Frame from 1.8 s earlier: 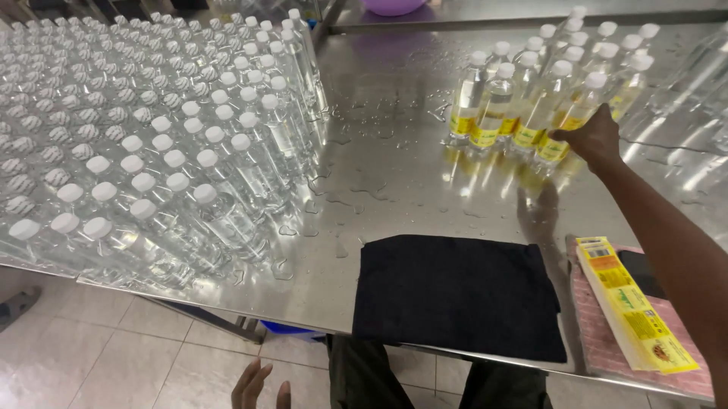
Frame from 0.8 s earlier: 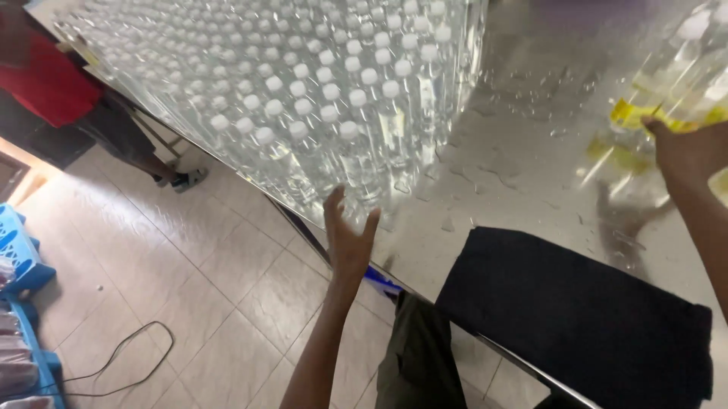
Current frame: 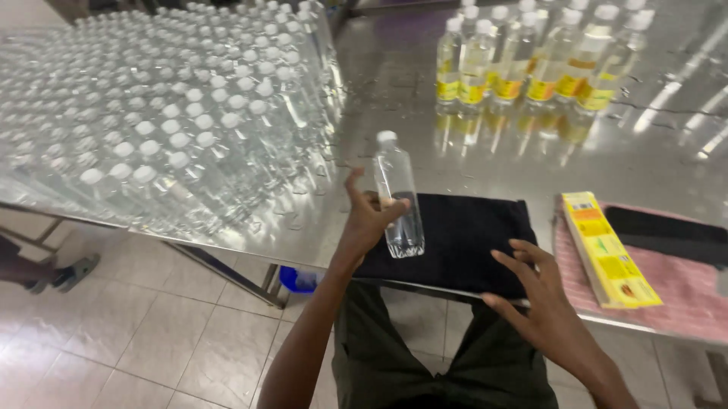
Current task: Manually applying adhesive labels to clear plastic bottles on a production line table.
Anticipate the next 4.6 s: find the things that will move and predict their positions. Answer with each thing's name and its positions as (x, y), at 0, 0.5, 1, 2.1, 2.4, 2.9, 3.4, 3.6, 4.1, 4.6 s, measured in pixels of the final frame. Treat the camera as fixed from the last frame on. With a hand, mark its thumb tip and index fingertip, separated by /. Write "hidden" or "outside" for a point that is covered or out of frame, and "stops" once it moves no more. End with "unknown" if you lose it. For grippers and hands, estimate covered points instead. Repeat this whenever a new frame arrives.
clear plastic bottle with white cap: (398, 198) (445, 228) (451, 229) stops
yellow adhesive label: (609, 250) (609, 250) (609, 250) (639, 297) (560, 382) (526, 329) (516, 374) (498, 322) (529, 320) (521, 325)
left hand: (404, 201)/(360, 166) (457, 216)/(426, 188) (397, 264)/(394, 232) (493, 326)/(503, 320) (546, 331)/(550, 313) (502, 316)/(507, 307) (488, 317)/(476, 304) (490, 316)/(480, 309) (516, 336)/(503, 298) (498, 319)/(494, 311)
right hand: (490, 298)/(495, 254) (479, 275)/(486, 255) (500, 289)/(506, 273) (707, 329)/(706, 323) (564, 341)/(585, 300) (510, 326)/(519, 302) (492, 334)/(490, 318) (496, 331)/(494, 316) (540, 324)/(561, 308) (540, 341)/(569, 332)

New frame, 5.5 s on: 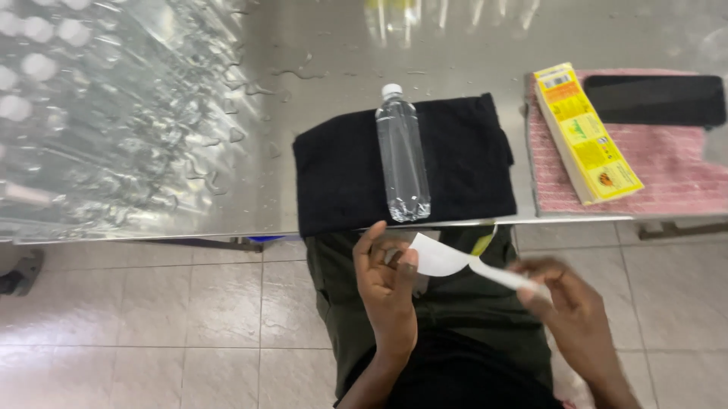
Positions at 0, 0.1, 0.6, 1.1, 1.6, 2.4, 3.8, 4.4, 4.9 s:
yellow adhesive label: (449, 257) (436, 271) (472, 282) (430, 299) (426, 290) (433, 311) (423, 323) (411, 219) (406, 181)
left hand: (412, 254)/(384, 225) (404, 250)/(373, 221) (428, 287)/(416, 270) (403, 335)/(416, 302) (358, 302)/(384, 293) (272, 243)/(272, 237) (406, 319)/(357, 231) (414, 239)/(401, 225) (391, 187)/(375, 178)
right hand: (519, 296)/(528, 298) (514, 320)/(513, 317) (506, 285)/(507, 280) (410, 331)/(399, 326) (393, 307)/(376, 296) (473, 323)/(459, 304) (432, 298)/(426, 287) (437, 221)/(443, 215) (423, 181)/(436, 169)

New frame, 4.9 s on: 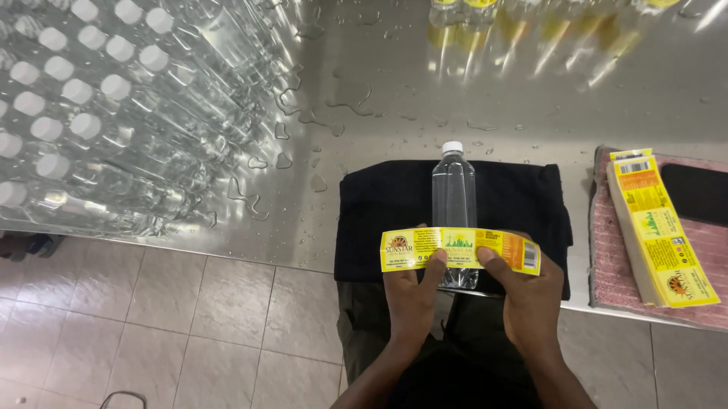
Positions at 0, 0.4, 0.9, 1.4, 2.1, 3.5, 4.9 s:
clear plastic bottle with white cap: (454, 214) (454, 214) (454, 214) (453, 213) (425, 244) (549, 277) hidden
yellow adhesive label: (460, 248) (460, 247) (460, 247) (452, 245) (471, 274) (451, 248) hidden
left hand: (444, 253)/(425, 235) (446, 252)/(423, 231) (447, 252)/(427, 231) (440, 254)/(428, 228) (411, 244)/(387, 201) (477, 308)/(463, 301) (170, 210)/(116, 222)
right hand: (480, 252)/(493, 240) (480, 252)/(493, 237) (477, 252)/(486, 239) (454, 267)/(472, 243) (485, 293)/(535, 243) (506, 301)/(537, 285) unknown

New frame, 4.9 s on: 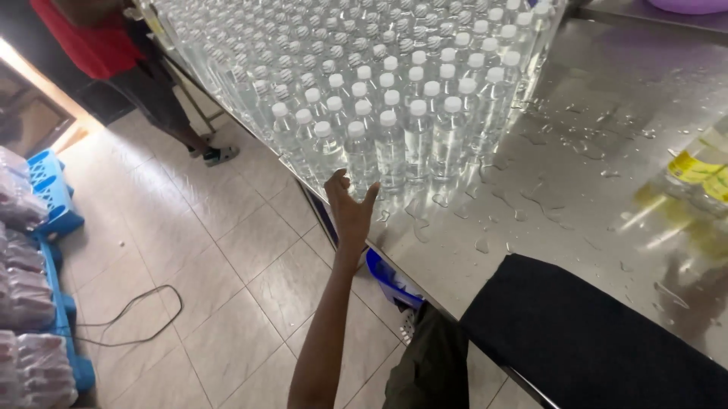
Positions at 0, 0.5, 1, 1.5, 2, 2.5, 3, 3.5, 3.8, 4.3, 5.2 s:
clear plastic bottle with white cap: (363, 165) (367, 168) (523, 283) (615, 354) (604, 338) (613, 336) (590, 319) (590, 325) (612, 334) stops
black folded cloth: (591, 347) (591, 347) (591, 347) (591, 347) (596, 346) (622, 340) (596, 304) (592, 316) (622, 346) stops
left hand: (380, 187)/(346, 172) (385, 180)/(348, 169) (522, 310)/(505, 273) (544, 302)/(535, 273) (551, 283)/(543, 281) (623, 318)/(614, 309) (609, 325)/(582, 284) (556, 303)/(553, 300) (500, 285)/(483, 253) (555, 346)/(554, 308) outside

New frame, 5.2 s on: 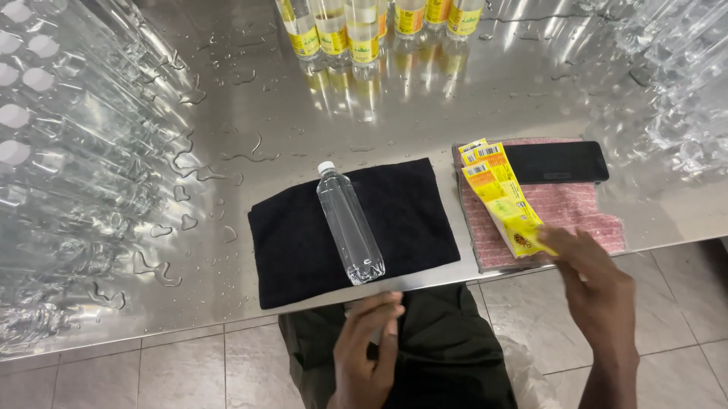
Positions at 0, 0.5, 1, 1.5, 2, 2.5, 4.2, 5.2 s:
yellow adhesive label: (518, 222) (439, 286) (434, 288) (400, 342) (421, 330) (362, 338) (413, 333) (388, 331)
left hand: (389, 320)/(401, 308) (370, 287)/(347, 257) (368, 290)/(353, 267) (381, 316)/(383, 305) (396, 318)/(404, 301) (349, 314)/(330, 292) (230, 303)/(237, 299) (351, 338)/(346, 323)
right hand: (554, 255)/(545, 236) (499, 293)/(497, 278) (490, 286)/(498, 266) (399, 326)/(393, 301) (431, 305)/(433, 300) (429, 320)/(419, 296) (420, 376)/(425, 373) (454, 336)/(433, 303)

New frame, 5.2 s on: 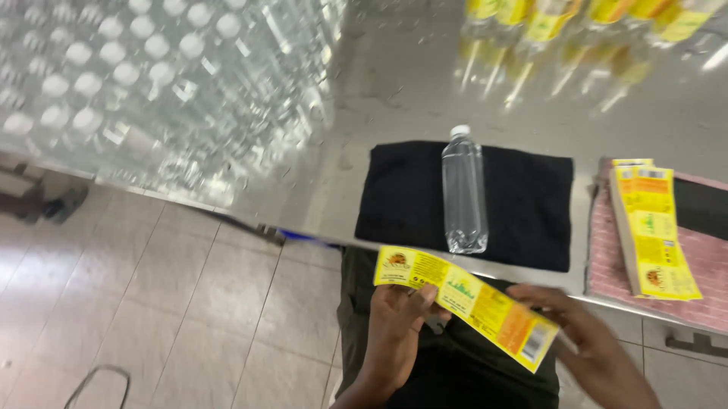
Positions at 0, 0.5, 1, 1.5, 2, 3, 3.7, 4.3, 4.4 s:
clear plastic bottle with white cap: (464, 192) (464, 192) (464, 192) (464, 192) (464, 192) (444, 231) (517, 260) (525, 333) (518, 339)
yellow adhesive label: (466, 298) (478, 235) (472, 213) (471, 215) (472, 214) (480, 253) (478, 263) (482, 280) (475, 288)
left hand: (432, 286)/(426, 274) (447, 237)/(441, 234) (448, 213)/(435, 196) (446, 214)/(436, 199) (448, 216)/(434, 195) (464, 246)/(432, 198) (523, 303)/(525, 219) (483, 277)/(476, 266) (478, 277)/(475, 267)
right hand: (526, 333)/(514, 296) (494, 240)/(505, 237) (486, 211)/(495, 216) (487, 214)/(496, 218) (479, 216)/(493, 221) (462, 283)/(490, 235) (468, 278)/(506, 235) (480, 344)/(539, 297) (474, 339)/(522, 298)

